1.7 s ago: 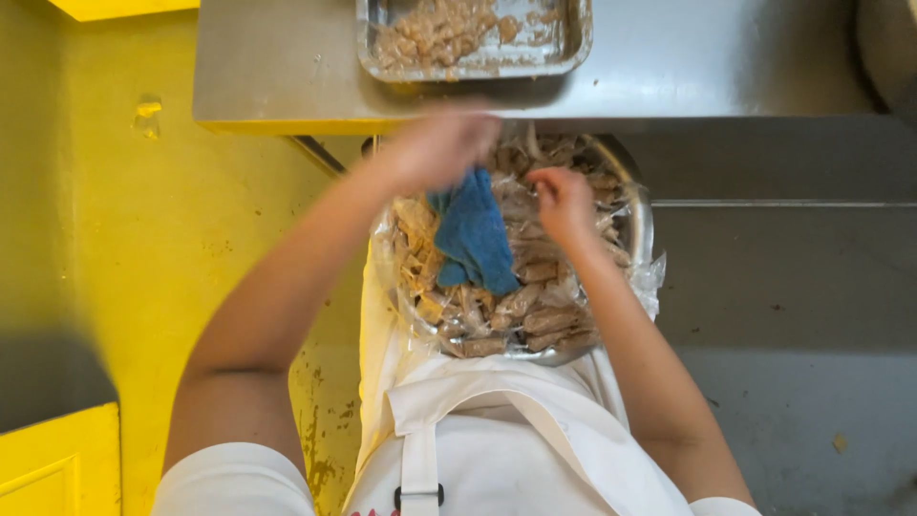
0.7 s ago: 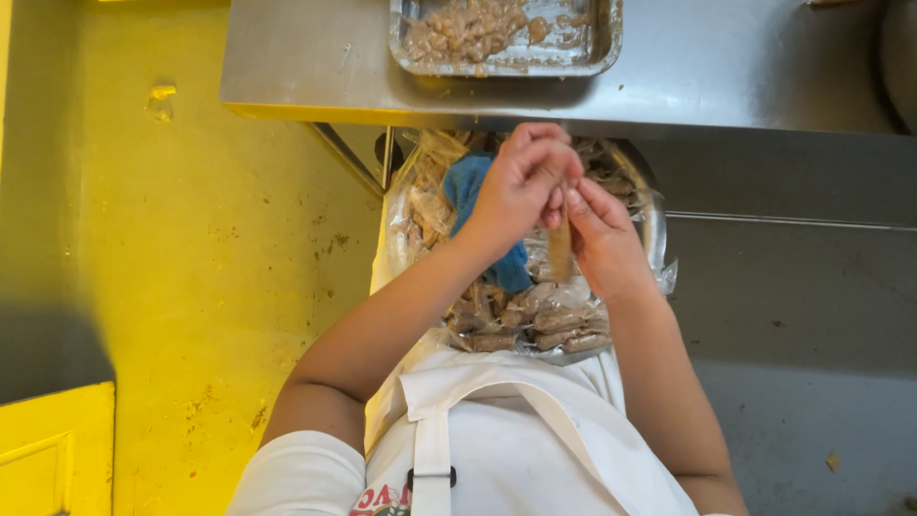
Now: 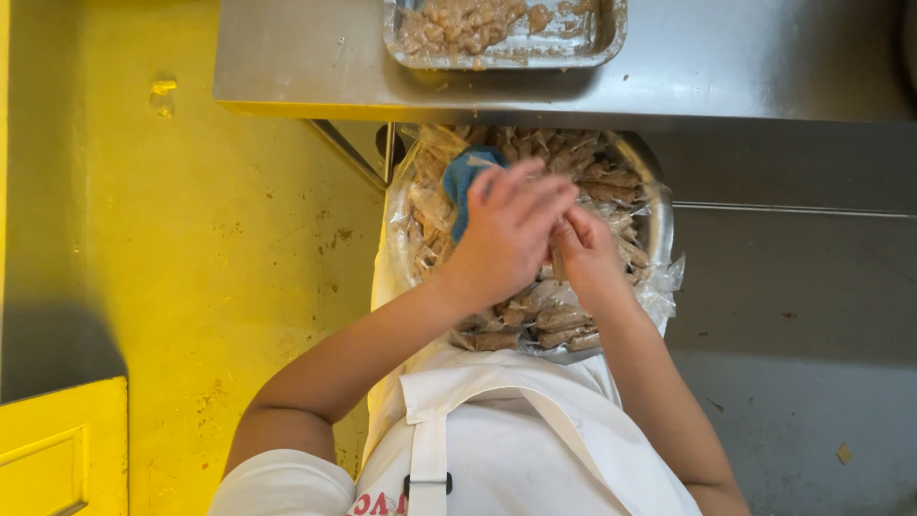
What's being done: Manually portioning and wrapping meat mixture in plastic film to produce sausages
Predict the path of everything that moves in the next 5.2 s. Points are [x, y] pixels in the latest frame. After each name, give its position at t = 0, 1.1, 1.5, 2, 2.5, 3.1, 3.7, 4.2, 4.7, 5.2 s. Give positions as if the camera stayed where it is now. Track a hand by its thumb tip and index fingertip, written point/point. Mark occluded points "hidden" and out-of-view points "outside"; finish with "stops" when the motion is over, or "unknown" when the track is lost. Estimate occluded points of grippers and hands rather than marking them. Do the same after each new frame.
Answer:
blue cloth: [467, 179] [467, 179] [467, 179] [467, 179] [467, 179] [467, 179] [467, 179] [518, 243] [524, 207] [474, 176]
plastic-wrapped sausage: [557, 255] [628, 252] [641, 242] [538, 186] [538, 240] [548, 254] [540, 249] [533, 231] [557, 206] hidden
left hand: [550, 210]/[573, 180] [407, 124]/[431, 33] [432, 110]/[478, 33] [559, 201]/[570, 219] [546, 202]/[551, 209] [543, 242]/[542, 238] [542, 227]/[543, 218] [524, 231]/[523, 208] [549, 217]/[534, 148] [537, 135]/[543, 143]
right hand: [555, 214]/[541, 226] [634, 232]/[616, 245] [628, 240]/[615, 240] [574, 172]/[565, 177] [553, 225]/[553, 224] [560, 237]/[566, 223] [549, 237]/[538, 233] [534, 232]/[527, 236] [580, 198]/[567, 183] [624, 298]/[620, 303]

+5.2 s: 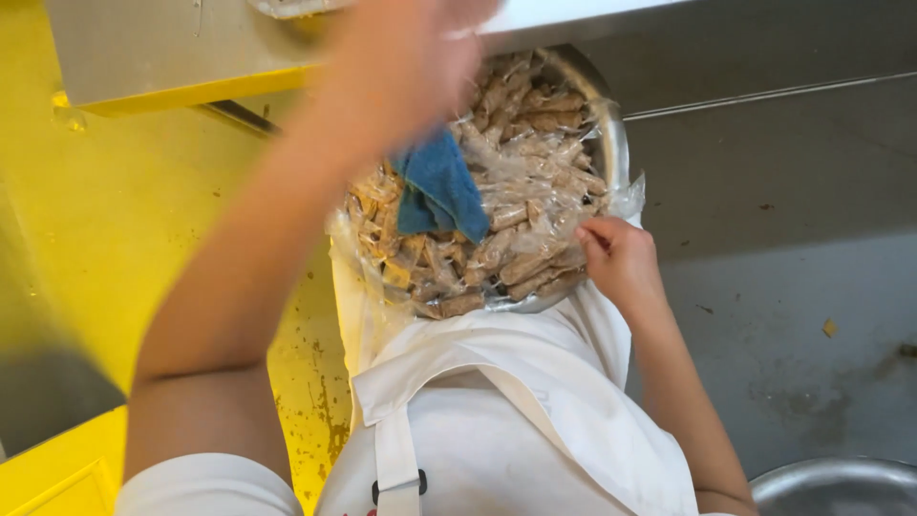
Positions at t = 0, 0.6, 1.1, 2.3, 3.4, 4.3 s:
plastic-wrapped sausage: hidden [499, 258] [506, 241] [521, 160] [484, 212] [496, 205]
left hand: [433, 69]/[443, 78] [477, 107]/[485, 137] [418, 93]/[435, 93] [474, 139]/[459, 85] [483, 148]/[491, 169] [490, 187]/[486, 183]
right hand: [582, 231]/[579, 238] [515, 202]/[521, 219] [496, 207]/[487, 218] [520, 144]/[520, 156] [506, 164]/[504, 162] [503, 174]/[510, 157]

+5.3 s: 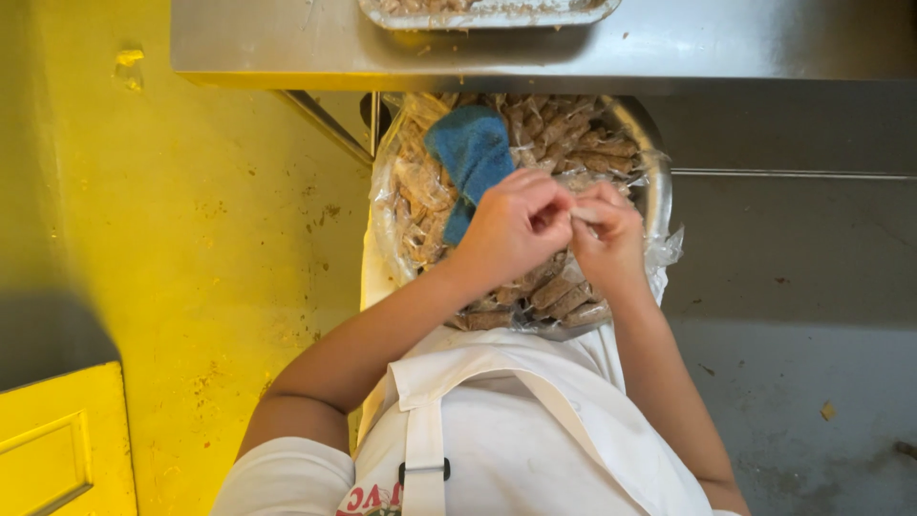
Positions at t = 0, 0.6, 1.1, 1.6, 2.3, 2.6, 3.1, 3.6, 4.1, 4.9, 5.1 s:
blue cloth: [471, 155] [489, 149] [503, 157] [488, 147] stops
plastic-wrapped sausage: [562, 222] [525, 222] [513, 220] [593, 216] hidden hidden hidden hidden hidden hidden hidden
plastic-wrapped sausage: hidden hidden hidden hidden [611, 235] [537, 264] [554, 259] [571, 242] [624, 213] [534, 223] [547, 230]
left hand: [572, 217]/[569, 217] [530, 224]/[527, 180] [520, 204]/[526, 203] [594, 240]/[623, 182] [619, 242]/[628, 216] [541, 133]/[551, 149] [543, 191]/[557, 165] [558, 236]/[556, 219] [487, 71]/outside [549, 183]/[554, 194] [557, 203]/[560, 182]
right hand: [567, 211]/[561, 205] [536, 220]/[526, 215] [524, 227]/[514, 234] [662, 217]/[645, 206] [654, 228]/[630, 234] [566, 211]/[555, 217] [552, 219]/[536, 231] [581, 237]/[574, 246] [633, 209]/[621, 210] [552, 199]/[552, 200] [563, 201]/[564, 196]

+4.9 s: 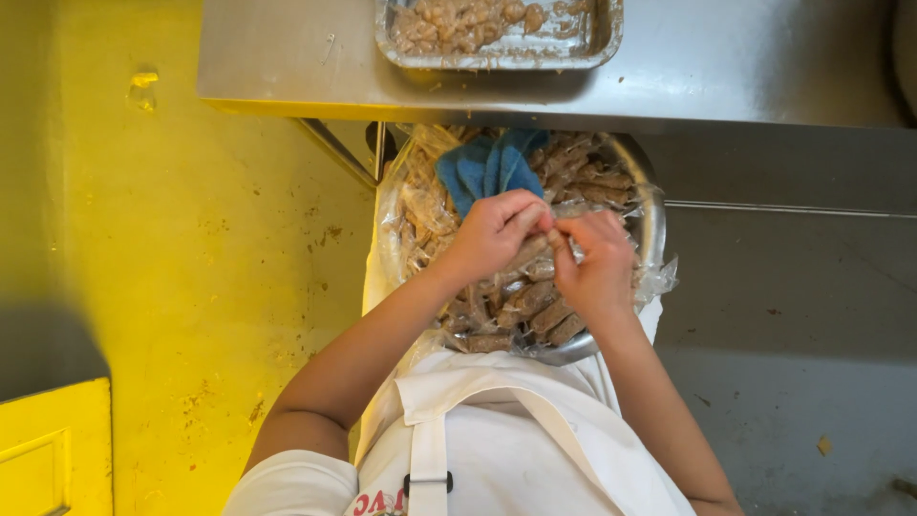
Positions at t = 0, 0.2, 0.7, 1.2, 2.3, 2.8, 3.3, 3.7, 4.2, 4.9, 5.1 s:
blue cloth: [490, 172] [490, 172] [490, 172] [490, 172] [521, 220] [493, 180] stops
plastic-wrapped sausage: [533, 249] [545, 256] [538, 278] [561, 250] [588, 182] hidden hidden hidden hidden hidden hidden
plastic-wrapped sausage: hidden hidden hidden hidden hidden hidden [475, 268] [503, 279] [515, 254] [608, 247] [590, 222]
left hand: [547, 212]/[553, 223] [556, 231]/[559, 212] [536, 250]/[535, 241] [556, 245]/[556, 239] [563, 177]/[562, 104] [465, 132]/[483, 133] [491, 160]/[504, 173] [458, 141]/[471, 154] [506, 228]/[518, 207] [402, 74]/[436, 9] [390, 136]/[404, 69]
right hand: [550, 227]/[551, 229] [560, 229]/[562, 225] [549, 249]/[557, 240] [559, 249]/[550, 243] [609, 166]/[593, 159] [434, 235]/[440, 215] [489, 203]/[475, 200] [511, 245]/[498, 248] [513, 227]/[498, 232] [613, 221]/[593, 237] [576, 210]/[566, 210]

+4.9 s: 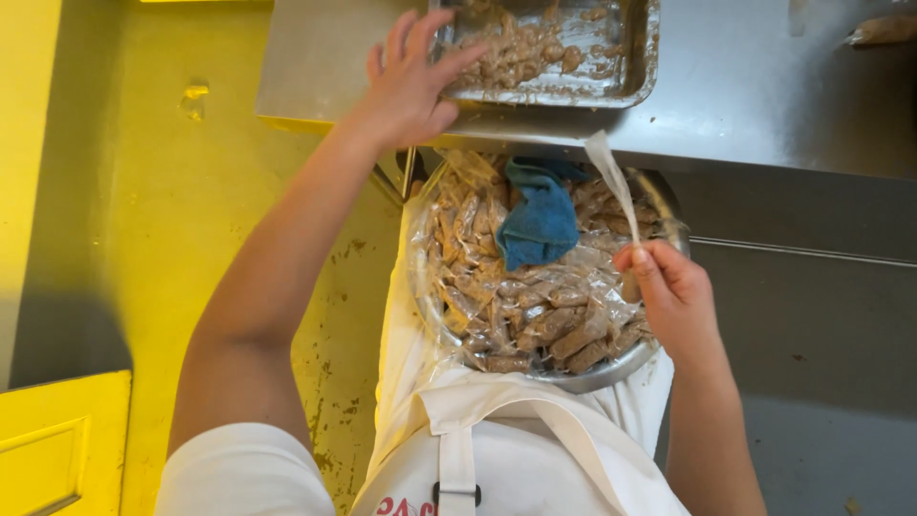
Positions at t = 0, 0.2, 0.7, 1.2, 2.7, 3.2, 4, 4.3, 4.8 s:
blue cloth: [539, 218] [539, 218] [539, 218] [539, 218] [565, 247] [539, 202] stops
plastic-wrapped sausage: [632, 280] [615, 254] [573, 243] [561, 269] [581, 239] [578, 217] hidden hidden hidden
plastic-wrapped sausage: hidden hidden hidden hidden hidden hidden [549, 261] [542, 283] [540, 300]
left hand: [445, 105]/[481, 49] [428, 160]/[448, 101] [557, 229]/[567, 243] [560, 262]/[561, 257] [589, 230]/[590, 216] [588, 240]/[589, 186] [559, 198]/[578, 191] [570, 207]/[587, 205] [518, 163]/[528, 185]
right hand: [638, 255]/[618, 268] [602, 242]/[592, 240] [590, 220]/[584, 222] [570, 258]/[563, 256] [591, 228]/[582, 233] [599, 222]/[597, 209] [562, 206]/[549, 208] [569, 230]/[558, 232] [558, 268]/[545, 276]

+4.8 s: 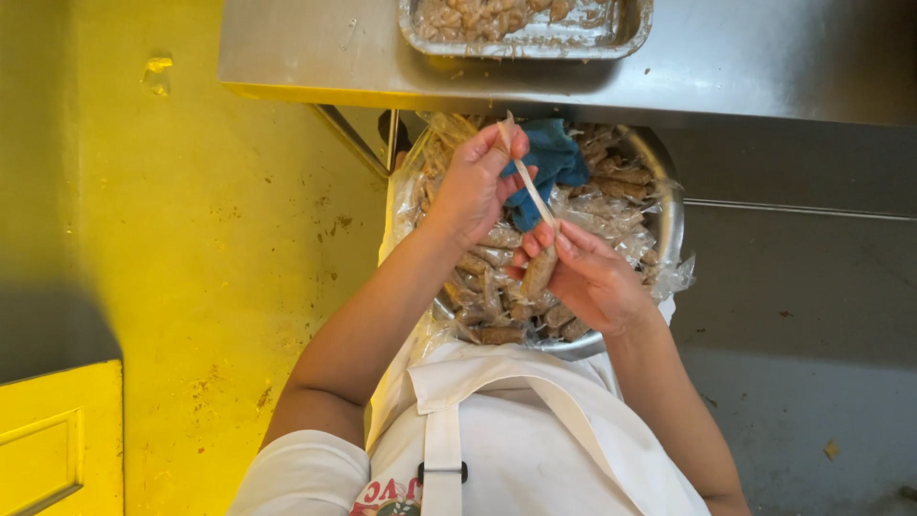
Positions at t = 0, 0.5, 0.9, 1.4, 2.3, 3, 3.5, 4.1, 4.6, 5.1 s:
plastic-wrapped sausage: [539, 269] [551, 252] [648, 241] [630, 215] [550, 233] [578, 228] [565, 194] [554, 203] [561, 223] [559, 250]
left hand: [512, 124]/[522, 148] [543, 225]/[551, 210] [558, 153]/[561, 140] [463, 122]/[467, 58] [460, 90]/[442, 19] [371, 49]/[345, 19] [432, 113]/[447, 104] [506, 115]/[520, 112] [551, 203]/[556, 203] [558, 232]/[551, 225]
right hand: [557, 235]/[543, 243] [547, 224]/[533, 224] [636, 230]/[621, 241] [614, 202]/[604, 202] [577, 215]/[573, 217] [609, 217]/[610, 213] [608, 170]/[603, 169] [589, 180]/[587, 178] [583, 218]/[583, 212] [568, 227]/[579, 218]

